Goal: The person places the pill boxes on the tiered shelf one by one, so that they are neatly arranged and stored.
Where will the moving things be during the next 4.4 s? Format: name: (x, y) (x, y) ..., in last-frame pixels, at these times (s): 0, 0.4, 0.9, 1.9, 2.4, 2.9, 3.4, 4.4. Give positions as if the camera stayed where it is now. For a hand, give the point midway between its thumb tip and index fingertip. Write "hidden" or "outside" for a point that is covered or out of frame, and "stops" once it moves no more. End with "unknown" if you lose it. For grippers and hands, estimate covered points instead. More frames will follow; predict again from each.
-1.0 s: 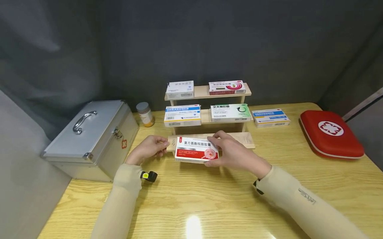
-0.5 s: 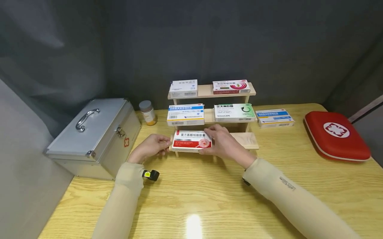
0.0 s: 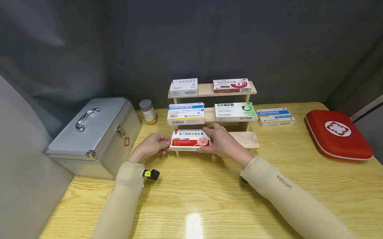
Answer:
blue, white and yellow pill box: (276, 117) (276, 117) (276, 117) (276, 117) (276, 117) (276, 116) (276, 117) (309, 133)
right hand: (206, 139) (206, 138) (207, 138) (302, 130) (295, 114) (285, 116) (286, 118) (323, 138)

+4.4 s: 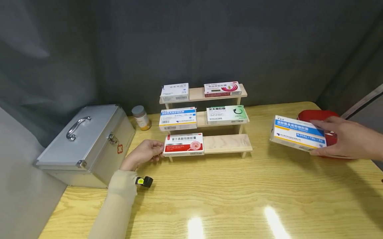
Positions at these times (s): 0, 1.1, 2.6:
blue, white and yellow pill box: (298, 134) (250, 170) (231, 141)
right hand: (313, 138) (265, 170) (247, 138)

